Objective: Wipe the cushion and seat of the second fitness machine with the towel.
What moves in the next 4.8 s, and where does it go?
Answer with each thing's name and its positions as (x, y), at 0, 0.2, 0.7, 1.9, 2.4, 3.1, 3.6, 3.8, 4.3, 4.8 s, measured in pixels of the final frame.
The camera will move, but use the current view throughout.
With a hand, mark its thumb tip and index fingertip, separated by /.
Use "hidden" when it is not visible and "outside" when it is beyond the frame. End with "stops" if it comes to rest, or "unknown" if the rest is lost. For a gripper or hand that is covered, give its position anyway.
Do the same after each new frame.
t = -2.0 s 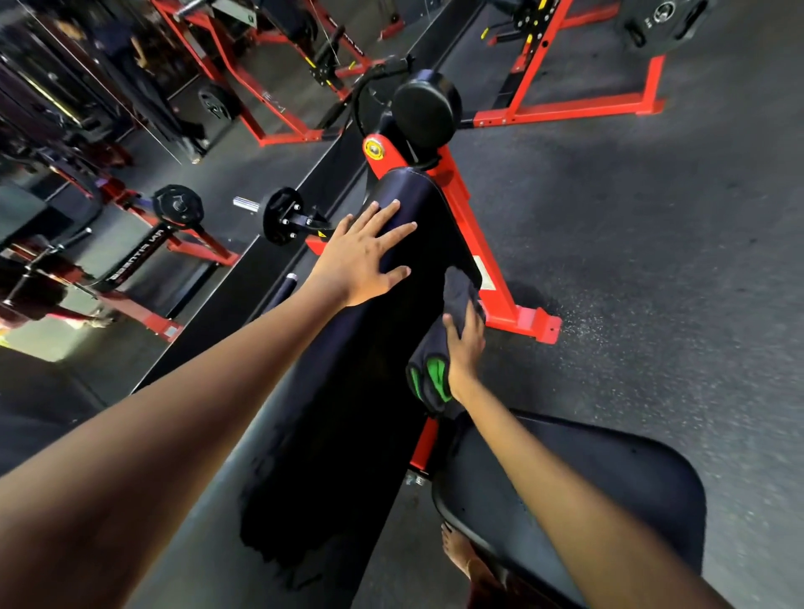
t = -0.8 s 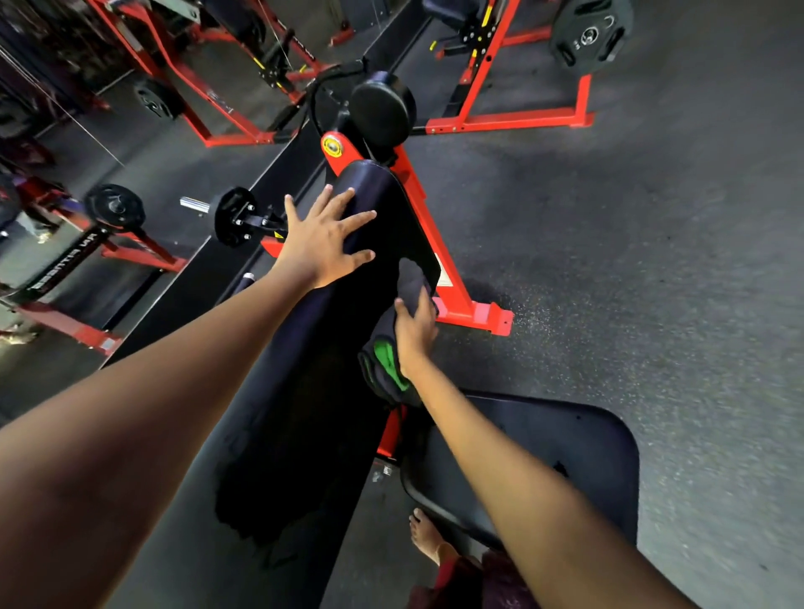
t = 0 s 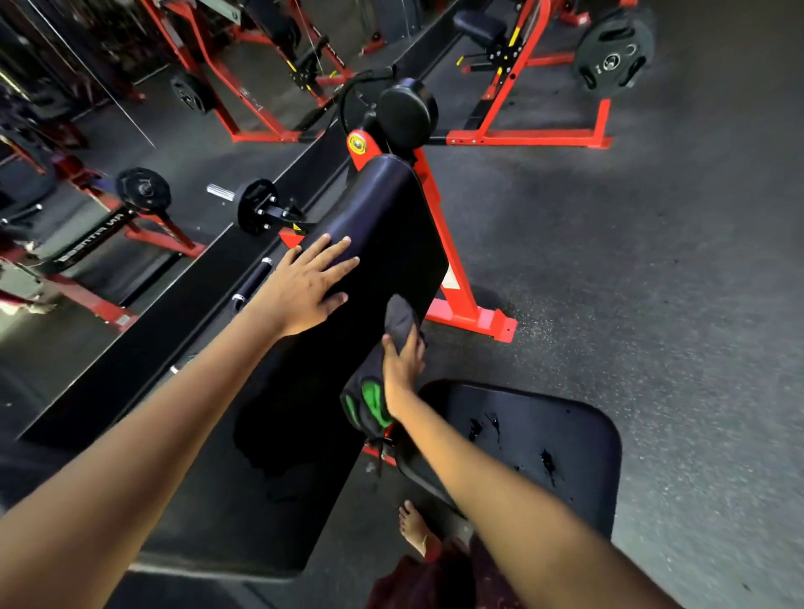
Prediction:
dark grey and green towel: (379, 367) (374, 354) (355, 369) (307, 488) (279, 520) outside (232, 600) (282, 537) (306, 510) (341, 465)
left hand: (348, 290)/(355, 250) (349, 292)/(358, 252) (352, 292)/(360, 253) (283, 390)/(294, 340) (230, 418)/(235, 360) (241, 427)/(234, 365) (247, 456)/(250, 391) (252, 468)/(252, 400) (257, 467)/(254, 401) (277, 470)/(280, 409)
right hand: (387, 336)/(410, 321) (381, 321)/(408, 304) (355, 334)/(387, 312) (309, 452)/(346, 425) (281, 478)/(319, 440) (216, 554)/(275, 498) (244, 542)/(285, 493) (295, 492)/(331, 461) (321, 474)/(354, 449) (353, 436)/(381, 416)

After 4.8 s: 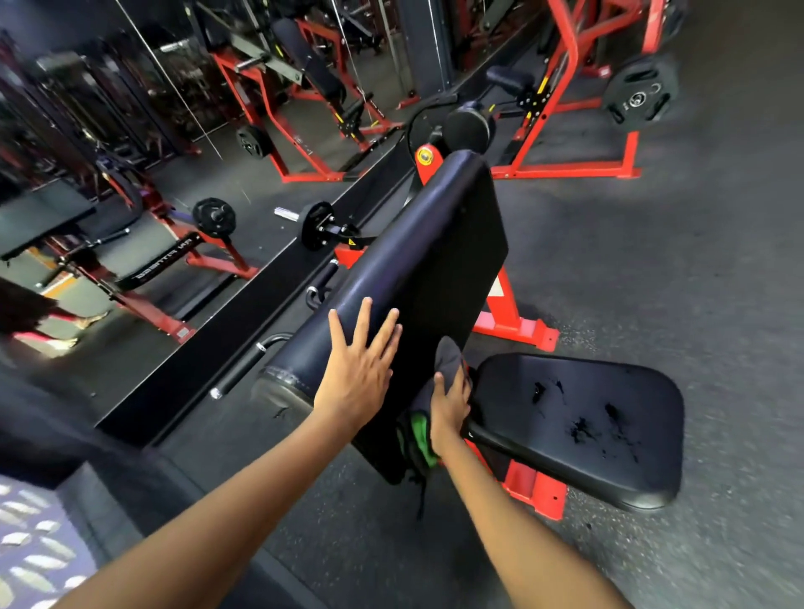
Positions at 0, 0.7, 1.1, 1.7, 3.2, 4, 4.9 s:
dark grey and green towel: (427, 402) (452, 356) (451, 363) (497, 466) (564, 422) (525, 410) (510, 407)
left hand: (398, 368)/(403, 318) (432, 363)/(441, 318) (439, 372)/(441, 325) (499, 430)/(490, 426) (501, 446)/(473, 416) (527, 440)/(468, 417) (543, 447)/(465, 418)
right hand: (439, 374)/(460, 362) (460, 330)/(477, 320) (458, 336)/(476, 327) (495, 409)/(496, 395) (526, 450)/(512, 416) (497, 427)/(479, 403) (490, 412)/(467, 392)

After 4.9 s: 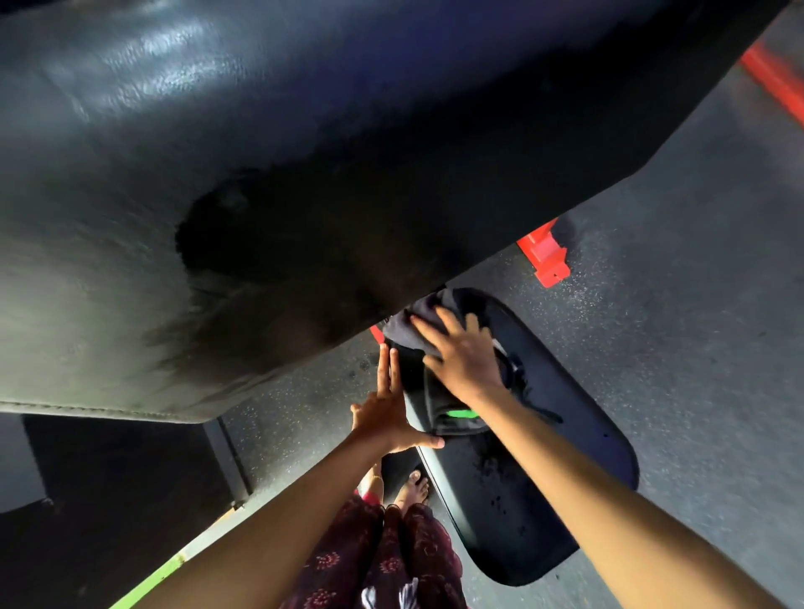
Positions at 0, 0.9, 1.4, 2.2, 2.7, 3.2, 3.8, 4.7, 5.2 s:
dark grey and green towel: (450, 370) (468, 407) (480, 396) (497, 464) (505, 470) (517, 491) (529, 518) (562, 515) (566, 477)
left hand: (444, 446)/(389, 347) (373, 416)/(391, 349) (370, 404)/(391, 348) (402, 391)/(392, 347) (413, 392)/(396, 355) (430, 421)/(448, 374) (461, 443)/(451, 385) (464, 438)/(451, 385) (496, 408)/(470, 361)
right hand: (424, 358)/(416, 317) (449, 418)/(428, 373) (459, 398)/(447, 355) (477, 471)/(452, 428) (481, 474)/(463, 427) (485, 493)/(479, 442) (477, 513)/(480, 461) (519, 506)/(518, 454) (521, 474)/(513, 428)

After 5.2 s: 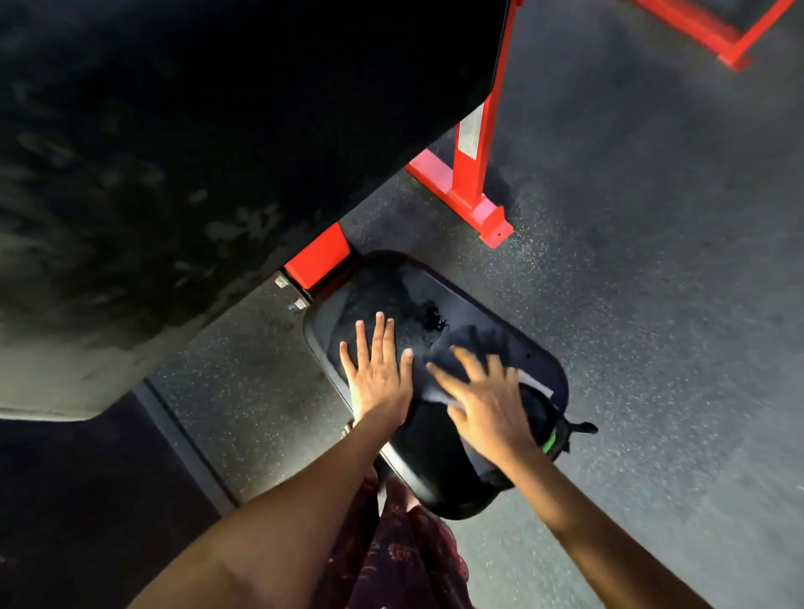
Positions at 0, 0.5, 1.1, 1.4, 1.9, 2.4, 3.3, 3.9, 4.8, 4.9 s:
dark grey and green towel: (492, 402) (470, 364) (485, 359) (445, 327) (437, 308) (430, 305) (516, 415) (499, 453) (426, 469) (436, 484)
left hand: (407, 351)/(383, 316) (435, 362)/(382, 316) (428, 357)/(376, 321) (429, 353)/(378, 326) (427, 353)/(379, 327) (431, 356)/(379, 323) (434, 360)/(379, 318) (432, 362)/(381, 321) (385, 367)/(385, 325) (385, 366)/(385, 324)
right hand: (453, 411)/(434, 368) (437, 371)/(425, 327) (456, 354)/(445, 315) (419, 329)/(402, 299) (415, 297)/(403, 264) (406, 293)/(396, 262) (507, 396)/(530, 371) (479, 438)/(506, 406) (404, 482)/(382, 436) (417, 496)/(389, 451)

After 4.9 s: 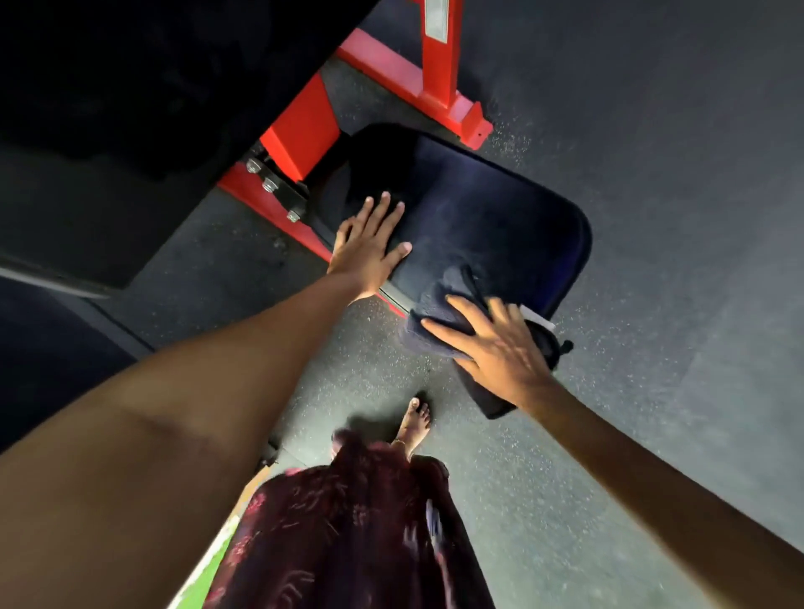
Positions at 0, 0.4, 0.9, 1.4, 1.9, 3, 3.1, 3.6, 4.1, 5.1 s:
dark grey and green towel: (477, 339) (437, 322) (450, 334) (441, 317) (433, 314) (391, 192) (391, 181) (464, 200) (484, 251) (545, 255)
left hand: (405, 240)/(397, 198) (401, 241)/(397, 200) (378, 249)/(351, 191) (344, 205)/(343, 190) (299, 172)/(311, 180) (282, 148)/(293, 172) (287, 141)/(293, 169) (329, 165)/(316, 177) (399, 211)/(374, 184) (486, 223)/(443, 191)
right hand: (460, 357)/(427, 316) (418, 338)/(388, 299) (423, 342)/(392, 299) (413, 335)/(389, 289) (415, 335)/(384, 287) (365, 169)/(362, 133) (367, 154)/(374, 115) (447, 179)/(459, 137) (463, 231)/(480, 189) (515, 260)/(511, 212)

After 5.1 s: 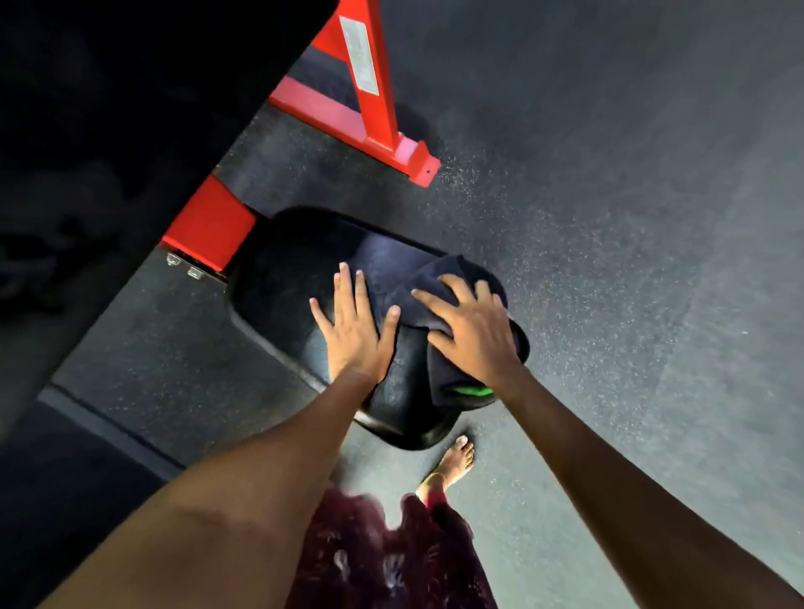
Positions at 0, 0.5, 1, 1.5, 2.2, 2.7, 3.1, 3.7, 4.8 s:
dark grey and green towel: (459, 329) (402, 266) (422, 267) (399, 260) (460, 384) (448, 396) (456, 391) (467, 355) (446, 465)
left hand: (393, 307)/(355, 273) (393, 317)/(354, 277) (393, 314)/(353, 283) (397, 313)/(357, 283) (400, 314)/(357, 276) (408, 312)/(362, 271) (422, 337)/(417, 301) (435, 333)/(419, 293) (461, 354)/(434, 327)
right hand: (431, 334)/(421, 290) (367, 252)/(356, 222) (382, 252)/(382, 220) (362, 235)/(367, 211) (469, 358)/(499, 346) (461, 370)/(492, 358) (467, 356)/(501, 329) (485, 327)/(510, 306) (470, 432)/(500, 404)

